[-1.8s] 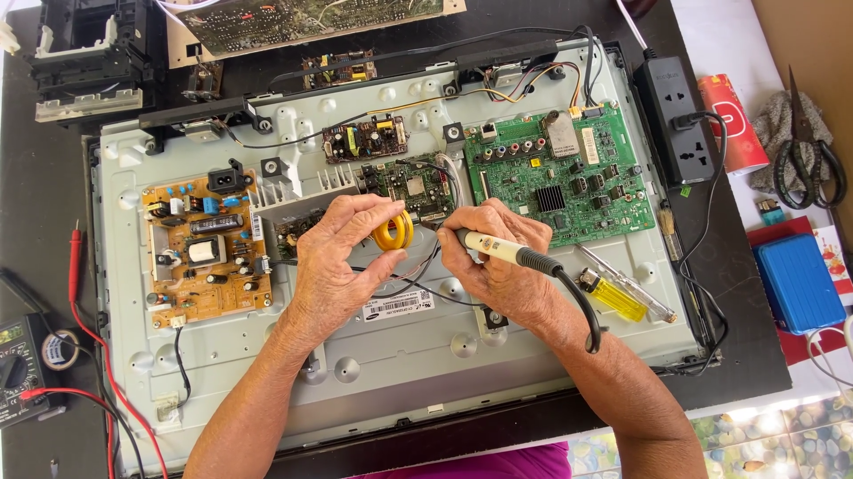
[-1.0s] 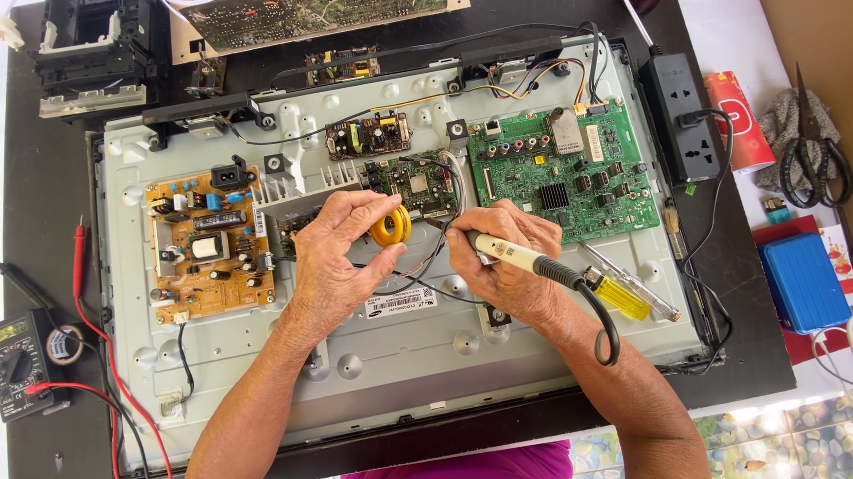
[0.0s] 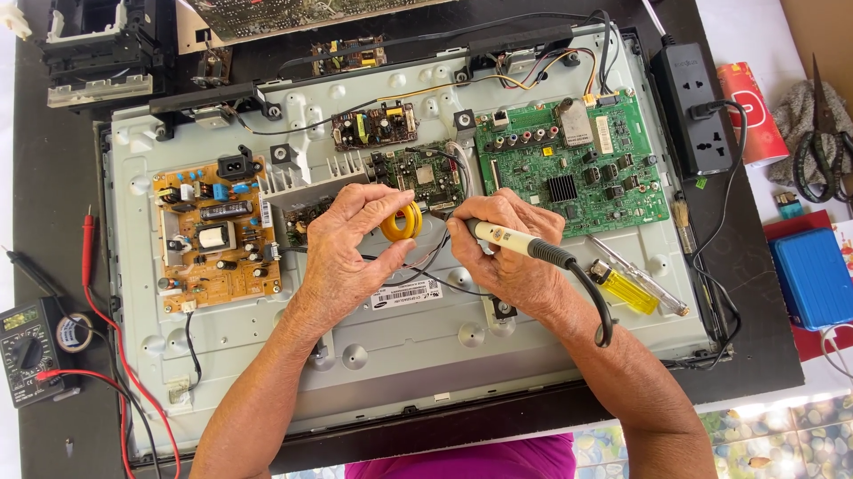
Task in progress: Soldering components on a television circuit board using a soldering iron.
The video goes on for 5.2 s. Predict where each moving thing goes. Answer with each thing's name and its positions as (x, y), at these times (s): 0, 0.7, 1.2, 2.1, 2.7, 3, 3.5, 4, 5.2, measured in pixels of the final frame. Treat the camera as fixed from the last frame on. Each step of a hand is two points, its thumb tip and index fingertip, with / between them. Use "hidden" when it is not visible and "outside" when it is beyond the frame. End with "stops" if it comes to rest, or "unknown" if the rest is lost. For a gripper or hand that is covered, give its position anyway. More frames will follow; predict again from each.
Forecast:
cream-handled soldering iron: (504, 237) (590, 225) (626, 222) (539, 254) (441, 225) (427, 228) (408, 241) stops
yellow solder wire spool: (401, 221) (397, 219) (380, 220) (230, 276) (283, 264) (286, 258) (302, 256) (304, 254) (311, 249)
left hand: (415, 237)/(411, 192) (412, 232)/(404, 188) (399, 242)/(382, 191) (249, 291)/(209, 255) (297, 274)/(274, 236) (307, 269)/(281, 228) (320, 262)/(300, 225) (320, 261)/(299, 224) (332, 256)/(307, 215)
right hand: (453, 211)/(454, 215) (510, 196)/(510, 198) (538, 189)/(537, 190) (441, 262)/(447, 232) (363, 237)/(371, 225) (362, 231)/(362, 223) (359, 238)/(356, 236) stops

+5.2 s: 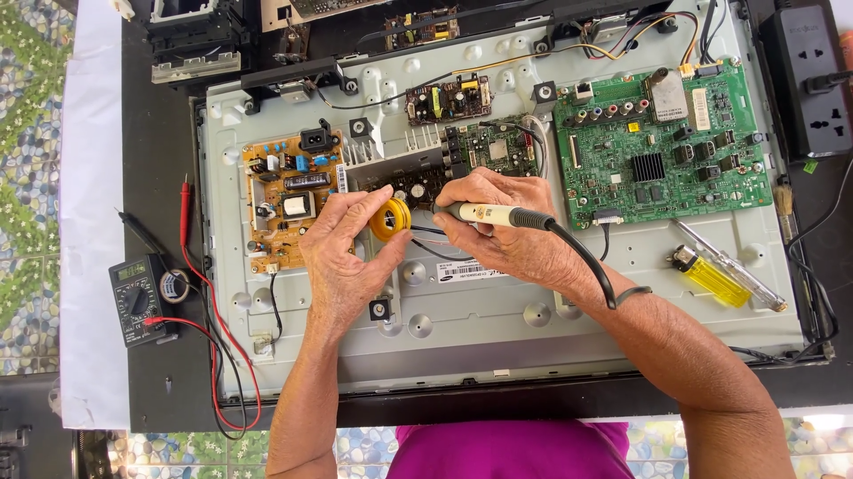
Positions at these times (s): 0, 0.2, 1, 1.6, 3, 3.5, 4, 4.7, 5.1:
cream-handled soldering iron: (485, 214) (486, 214) (487, 213) (556, 200) (251, 123) (340, 123) (325, 135) (328, 147) (340, 167)
yellow solder wire spool: (391, 220) (391, 219) (390, 217) (377, 227) (280, 212) (283, 186) (287, 198) (287, 207) (290, 214)
left hand: (408, 227)/(389, 186) (410, 226)/(388, 183) (409, 224)/(388, 183) (393, 240)/(367, 196) (292, 222)/(264, 187) (290, 200)/(270, 160) (296, 207)/(276, 172) (299, 210)/(281, 175) (305, 218)/(283, 180)
right hand: (440, 207)/(439, 205) (442, 206)/(439, 204) (444, 208)/(439, 205) (476, 204)/(474, 197) (240, 146)/(242, 94) (296, 142)/(316, 144) (300, 150)/(314, 149) (309, 163)/(321, 168) (321, 184)/(330, 185)

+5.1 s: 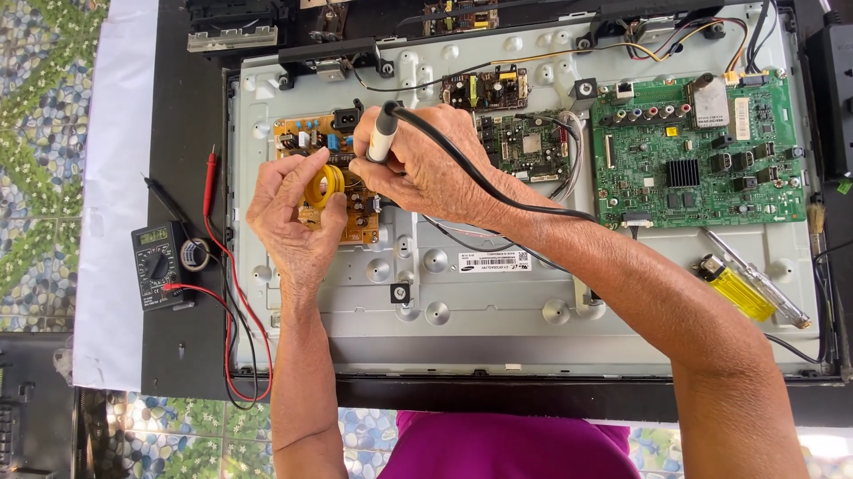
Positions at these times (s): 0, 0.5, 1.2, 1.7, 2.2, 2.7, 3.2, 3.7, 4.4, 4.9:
yellow solder wire spool: (324, 186) (341, 189) (342, 188) (341, 186) (343, 184) (341, 186) (342, 186) (343, 186) (338, 180) (337, 180)
left hand: (338, 191)/(321, 151) (359, 191)/(344, 153) (362, 187)/(346, 151) (359, 185)/(342, 150) (364, 182)/(346, 147) (360, 183)/(343, 148) (364, 186)/(345, 148) (366, 183)/(345, 150) (357, 179)/(336, 144) (356, 178)/(334, 142)

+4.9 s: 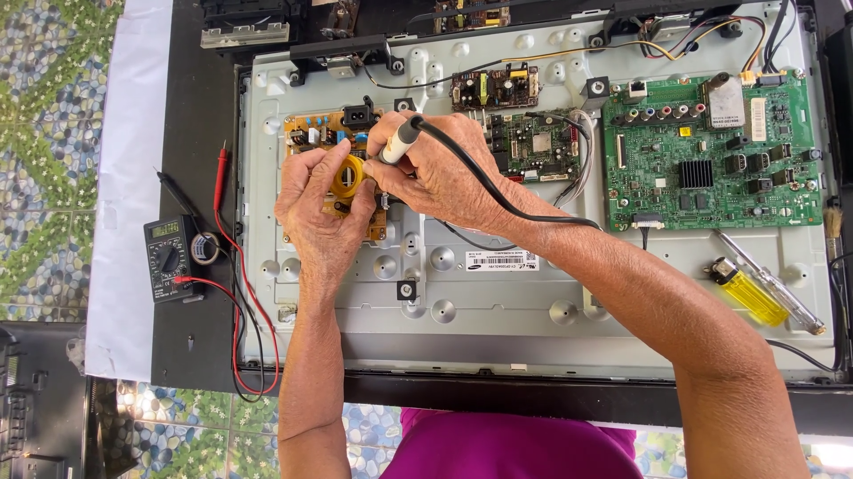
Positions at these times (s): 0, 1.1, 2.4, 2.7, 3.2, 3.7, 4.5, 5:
cream-handled soldering iron: (397, 146) (400, 140) (366, 168) (351, 182) stops
yellow solder wire spool: (346, 176) (344, 171) (272, 212) (284, 212) (283, 205) stops
left hand: (365, 174)/(344, 138) (361, 169)/(339, 134) (288, 207)/(257, 180) (299, 206)/(272, 181) (299, 201)/(271, 175) stops
right hand: (371, 160)/(378, 158) (371, 146)/(379, 148) (338, 191)/(337, 182) (328, 203)/(330, 191) (317, 207)/(317, 194) (319, 203)/(320, 193) stops

